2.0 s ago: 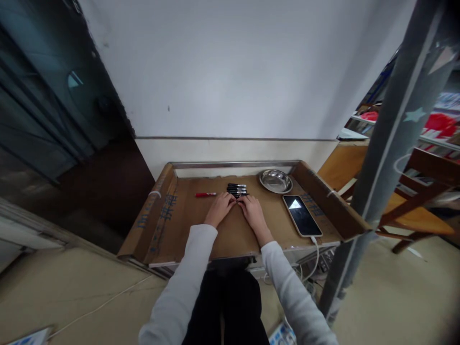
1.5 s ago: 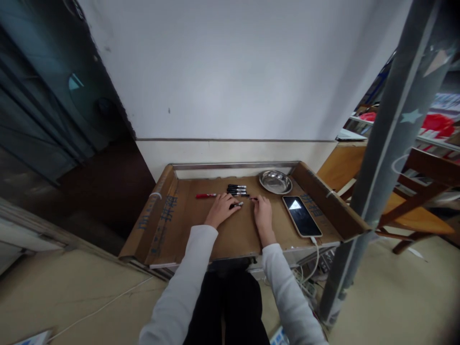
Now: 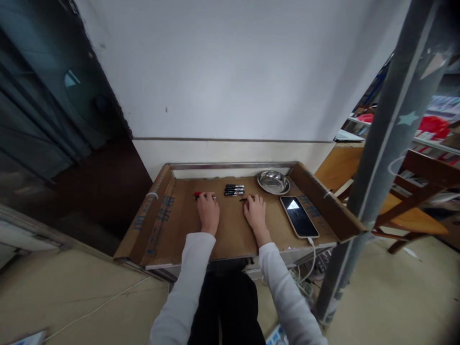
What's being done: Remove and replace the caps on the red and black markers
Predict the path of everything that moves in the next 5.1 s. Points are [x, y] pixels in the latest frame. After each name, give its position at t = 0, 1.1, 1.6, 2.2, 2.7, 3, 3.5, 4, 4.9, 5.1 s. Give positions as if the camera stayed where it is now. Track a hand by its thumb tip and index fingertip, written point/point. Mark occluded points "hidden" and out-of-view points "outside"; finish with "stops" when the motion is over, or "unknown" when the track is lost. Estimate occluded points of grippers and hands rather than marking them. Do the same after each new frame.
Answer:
black marker: [234, 194] [239, 192] [241, 198] [210, 202] [208, 196] stops
left hand: [215, 199]/[216, 196] [235, 198]/[239, 190] [238, 201]/[239, 198] [211, 205]/[212, 202] [217, 203]/[221, 199] [227, 201]/[229, 201] [245, 201]/[246, 200] [239, 194]/[242, 193] stops
right hand: [248, 204]/[245, 199] [244, 200]/[242, 199] [251, 200]/[247, 198] [248, 199]/[243, 192] [246, 199]/[245, 196] [245, 199]/[244, 198] [254, 195]/[253, 195] [248, 196]/[246, 195] [249, 194]/[245, 192] [246, 196]/[242, 194]

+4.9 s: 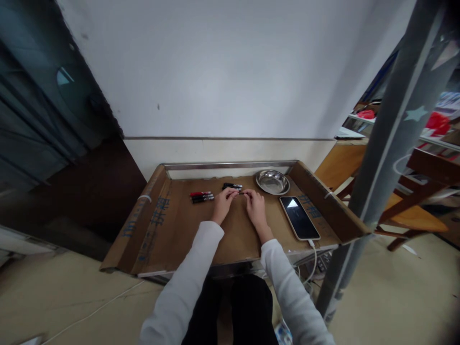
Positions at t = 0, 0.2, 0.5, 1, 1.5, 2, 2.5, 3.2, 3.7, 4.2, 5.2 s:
black marker: [234, 192] [233, 193] [232, 191] [232, 191] [231, 191] [232, 193] [235, 195] [236, 197] [209, 203] [202, 203] [202, 203]
left hand: [237, 193]/[238, 192] [237, 193]/[238, 192] [237, 191]/[237, 191] [235, 189]/[235, 188] [234, 189]/[235, 188] [238, 192]/[237, 192] [236, 197]/[237, 189] [237, 200]/[238, 197] [211, 203]/[212, 201] [226, 198]/[231, 192] [234, 192]/[236, 187]

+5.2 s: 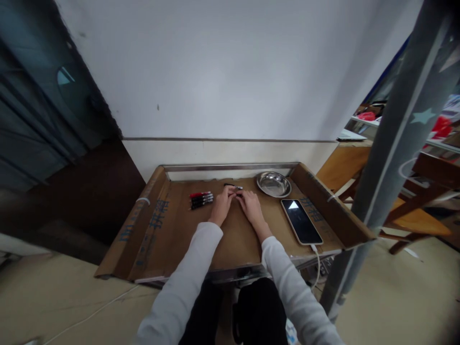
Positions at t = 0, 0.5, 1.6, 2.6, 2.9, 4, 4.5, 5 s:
black marker: [233, 187] [237, 195] [207, 208] [205, 210] [211, 213] [221, 194] [227, 194] [227, 194]
left hand: [235, 195]/[237, 190] [236, 198]/[236, 190] [206, 211]/[206, 206] [201, 218]/[200, 209] [208, 218]/[208, 216] [219, 190]/[217, 188] [230, 206]/[235, 202] [225, 202]/[223, 202]
right hand: [239, 197]/[237, 195] [246, 203]/[245, 203] [247, 213]/[247, 200] [247, 214]/[245, 206] [245, 212]/[241, 207] [242, 198]/[240, 196] [233, 204]/[228, 203] [232, 204]/[229, 199]

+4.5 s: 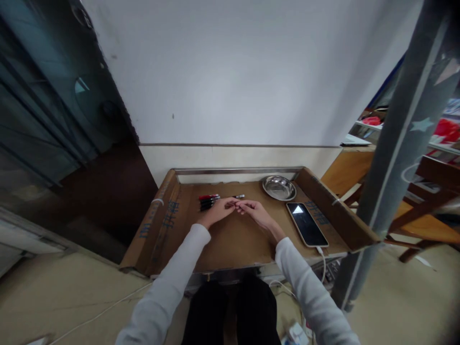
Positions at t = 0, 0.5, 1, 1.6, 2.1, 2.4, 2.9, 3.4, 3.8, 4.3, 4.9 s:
black marker: [206, 207] [206, 207] [206, 207] [212, 204] [224, 207] [234, 199] [218, 223] [232, 203] [237, 197] stops
left hand: [238, 207]/[242, 204] [232, 204]/[230, 204] [231, 200]/[231, 197] [207, 210]/[207, 206] [220, 210]/[222, 207] [236, 199]/[236, 190] [210, 217]/[207, 214] [230, 206]/[230, 204] [222, 203]/[223, 197] [225, 214]/[224, 211] [235, 196]/[236, 193]
right hand: [241, 206]/[236, 205] [240, 206]/[236, 201] [241, 201]/[237, 200] [236, 205]/[235, 203] [237, 201]/[233, 201] [236, 201]/[234, 201] [248, 205]/[245, 202] [242, 206]/[240, 204] [239, 209]/[236, 204] [244, 205]/[242, 203] [245, 204]/[243, 204]

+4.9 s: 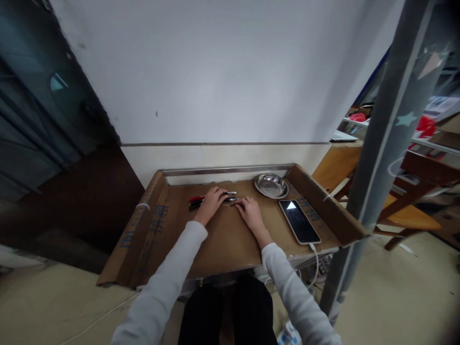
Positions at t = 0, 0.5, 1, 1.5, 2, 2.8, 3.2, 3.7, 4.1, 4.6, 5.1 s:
black marker: [195, 203] [195, 203] [195, 203] [195, 203] [195, 203] [195, 203] [195, 203] [195, 203] [195, 207] [194, 210] [210, 209]
black marker: [195, 207] [195, 207] [200, 203] [216, 208] [218, 200] [220, 208] [226, 209] [228, 205] [224, 203] stops
left hand: [227, 196]/[228, 193] [225, 203]/[225, 201] [197, 208]/[196, 203] [221, 209]/[222, 205] [218, 193]/[216, 188] [220, 211]/[227, 206] [227, 211]/[229, 210] [227, 209]/[228, 208] [215, 203]/[216, 199] [196, 211]/[198, 209] [221, 207]/[217, 199]
right hand: [238, 204]/[236, 204] [235, 201]/[234, 189] [232, 201]/[229, 192] [227, 201]/[221, 200] [234, 205]/[230, 203] [228, 213]/[223, 210] [238, 215]/[235, 212] [240, 211]/[239, 210] [240, 205]/[240, 204] [228, 207]/[227, 207] [224, 207]/[221, 209]

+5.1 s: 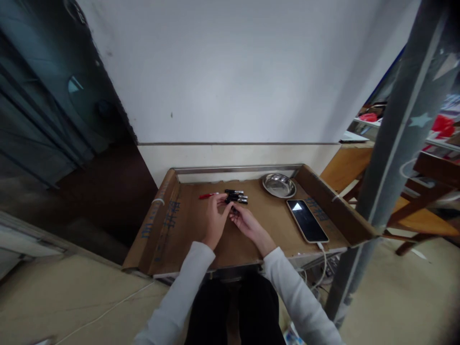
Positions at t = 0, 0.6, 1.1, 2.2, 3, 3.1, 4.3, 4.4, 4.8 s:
red marker: [208, 196] [208, 196] [208, 196] [209, 199] [233, 204] [231, 208] [237, 208] stops
black marker: [227, 203] [224, 215] [235, 209] [237, 203] stops
left hand: [231, 204]/[227, 196] [217, 212]/[215, 211] [230, 213]/[233, 208] [204, 201]/[204, 200] [222, 203]/[220, 199] [222, 205]/[219, 202] [230, 213]/[229, 205] [220, 207]/[218, 202] [210, 209]/[209, 203]
right hand: [233, 204]/[230, 207] [248, 206]/[245, 205] [255, 204]/[253, 202] [248, 206]/[246, 206] [249, 207]/[245, 206] [253, 208]/[249, 207] [251, 210]/[248, 206] [258, 208]/[255, 202] [259, 210]/[259, 208]

